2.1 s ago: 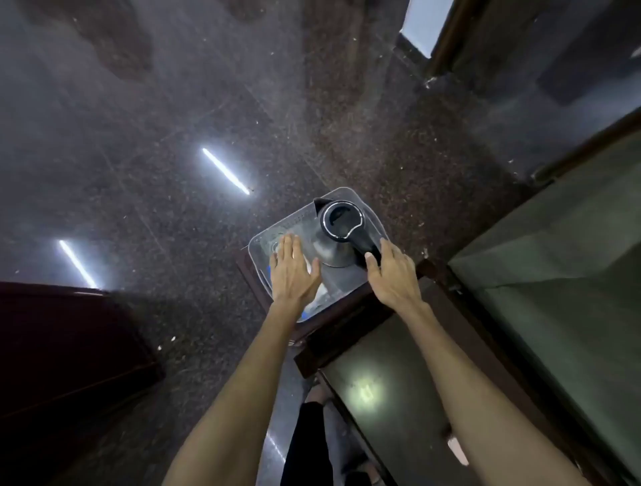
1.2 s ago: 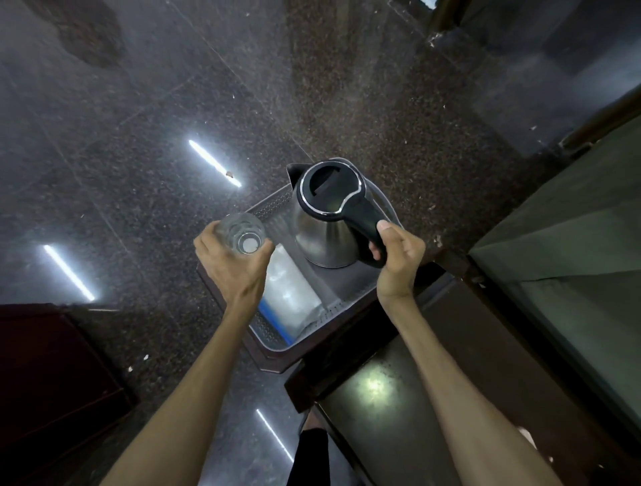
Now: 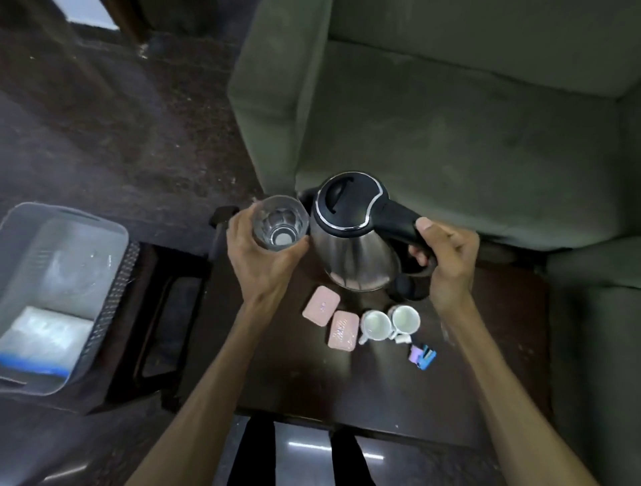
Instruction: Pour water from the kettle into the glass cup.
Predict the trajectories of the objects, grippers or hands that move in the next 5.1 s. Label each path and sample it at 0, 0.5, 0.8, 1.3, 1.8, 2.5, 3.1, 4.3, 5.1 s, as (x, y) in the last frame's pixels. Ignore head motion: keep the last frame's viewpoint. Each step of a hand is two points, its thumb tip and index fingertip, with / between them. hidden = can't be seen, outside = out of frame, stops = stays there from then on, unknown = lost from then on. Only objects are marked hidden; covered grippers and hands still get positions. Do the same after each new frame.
steel electric kettle: (356, 233) (484, 282) (501, 300) (497, 303) (486, 295) (477, 292) (473, 292) (472, 292) (461, 306)
clear drinking glass: (279, 223) (380, 255) (383, 268) (381, 273) (377, 272) (373, 272) (370, 273) stops
left hand: (306, 239)/(268, 206) (398, 276)/(376, 240) (400, 289)/(382, 255) (398, 298)/(383, 261) (396, 295)/(380, 260) (391, 296)/(374, 261) (389, 296)/(371, 262) stops
right hand: (420, 216)/(430, 256) (533, 262)/(531, 299) (522, 267)/(527, 301) (490, 262)/(523, 284) (468, 253)/(499, 272) (459, 250)/(485, 267) (452, 250)/(483, 271) (455, 252)/(490, 269) (521, 282)/(512, 319)

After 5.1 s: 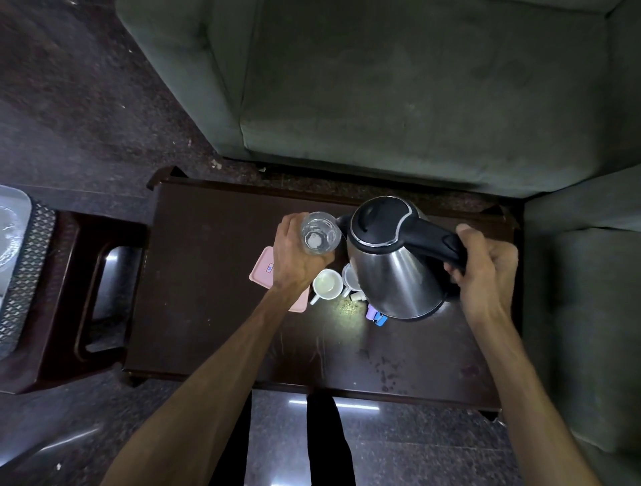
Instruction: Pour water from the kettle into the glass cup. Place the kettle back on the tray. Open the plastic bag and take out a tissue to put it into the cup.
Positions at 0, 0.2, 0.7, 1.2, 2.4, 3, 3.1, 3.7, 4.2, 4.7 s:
steel electric kettle: (394, 257) (392, 259) (386, 254) (373, 249) outside outside outside outside stops
left hand: (331, 251)/(315, 221) (331, 250)/(314, 222) (333, 249)/(312, 222) (331, 250)/(303, 216) outside outside outside outside outside outside
right hand: (458, 224)/(453, 267) (469, 245)/(452, 279) (467, 253)/(451, 283) (452, 246)/(437, 277) outside outside outside outside outside outside

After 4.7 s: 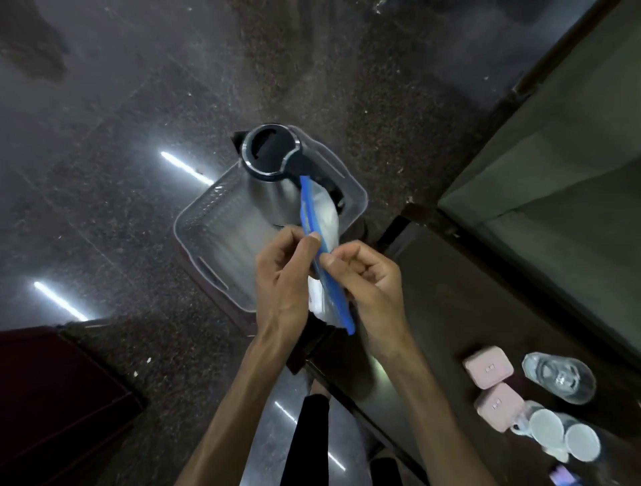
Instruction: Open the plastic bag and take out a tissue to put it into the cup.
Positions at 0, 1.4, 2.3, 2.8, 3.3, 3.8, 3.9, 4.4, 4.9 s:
plastic zip bag with blue seal: (322, 251) (638, 455) (592, 463) (623, 474) (616, 464) (553, 445) (543, 436) (516, 433) (503, 427)
left hand: (315, 235)/(318, 260) (598, 471)/(575, 477) (575, 470)/(564, 478) (588, 483)/(570, 482) (578, 470)/(567, 471) (565, 469)/(548, 467) (551, 470)/(534, 465) (510, 468)/(506, 462) (507, 465)/(504, 462)
right hand: (322, 259)/(326, 267) (569, 441)/(581, 430) (552, 460)/(549, 455) (568, 467)/(589, 478) (557, 463)/(571, 473) (536, 453)/(544, 445) (528, 456)/(533, 437) (531, 460)/(538, 473) (524, 457)/(521, 460)

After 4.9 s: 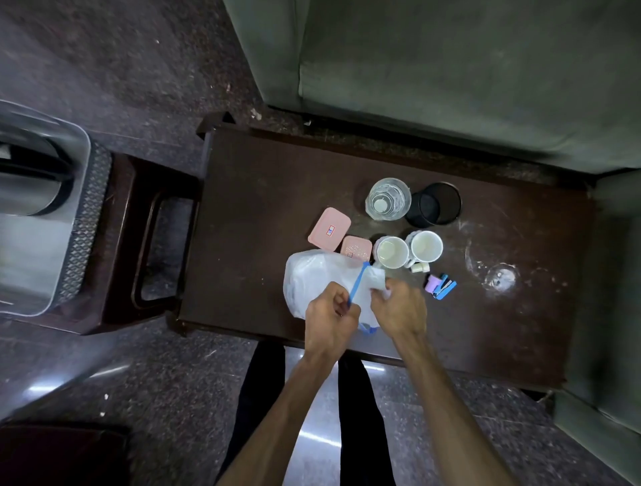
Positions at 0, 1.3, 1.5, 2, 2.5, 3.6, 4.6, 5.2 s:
plastic zip bag with blue seal: (322, 278) (324, 269) (324, 271) (326, 278) (359, 265) (361, 268) (486, 296) (515, 275)
white tissue: (376, 282) (386, 284) (383, 301) (390, 305) (468, 211) (443, 200) stops
left hand: (353, 306)/(347, 306) (360, 297)/(353, 291) (366, 300)/(358, 292) (372, 306)/(365, 297) (400, 270)/(398, 266) (384, 284)/(378, 279) (363, 309)/(369, 300) (493, 296)/(498, 289)
right hand: (376, 290)/(379, 294) (370, 288)/(378, 276) (380, 293)/(378, 280) (392, 303)/(381, 287) (485, 215)/(477, 197) (397, 279)/(390, 272) (528, 317)/(520, 305) (557, 293)/(557, 284)

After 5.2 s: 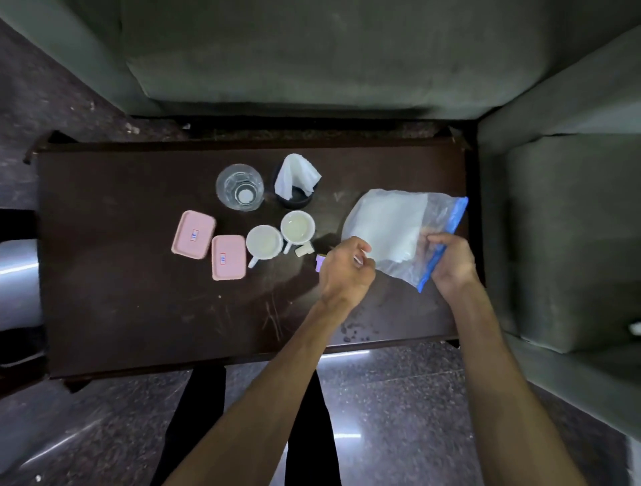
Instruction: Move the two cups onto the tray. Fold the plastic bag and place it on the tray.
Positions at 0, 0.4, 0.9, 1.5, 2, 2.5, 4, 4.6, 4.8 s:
plastic zip bag with blue seal: (403, 233) (387, 236) (393, 238) stops
small white cup: (264, 243) (264, 243) (264, 243) (261, 235) (80, 264) outside outside stops
small white cup: (297, 227) (297, 227) (297, 227) (299, 223) (129, 236) outside outside stops
left hand: (367, 261)/(371, 252) (362, 263)/(361, 250) (260, 256)/(253, 248) (265, 260)/(265, 254) (102, 292)/(99, 293) outside outside (253, 263)/(259, 259) (324, 260)/(328, 260)
right hand: (428, 241)/(423, 232) (417, 252)/(429, 246) (290, 241)/(297, 227) (304, 257)/(297, 246) (146, 276)/(133, 263) outside outside (276, 249)/(266, 250) (343, 258)/(333, 259)

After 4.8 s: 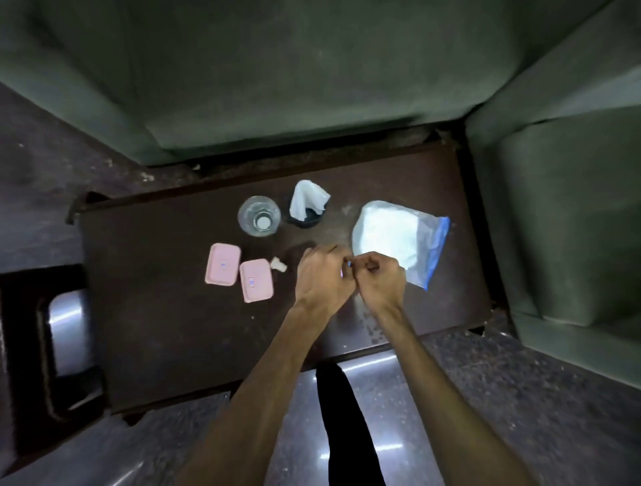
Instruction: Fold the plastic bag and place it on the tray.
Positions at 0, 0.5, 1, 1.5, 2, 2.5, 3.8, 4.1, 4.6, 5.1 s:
plastic zip bag with blue seal: (399, 238) (401, 245) (402, 225) (339, 215) (170, 265) outside outside outside outside outside
left hand: (342, 269)/(345, 268) (399, 223)/(402, 195) (396, 205)/(388, 208) (304, 212)/(306, 174) (139, 293)/(125, 246) outside outside outside outside outside
right hand: (358, 265)/(350, 267) (383, 259)/(383, 272) (413, 249)/(417, 252) (367, 220)/(389, 182) (197, 266)/(186, 232) outside outside outside outside outside

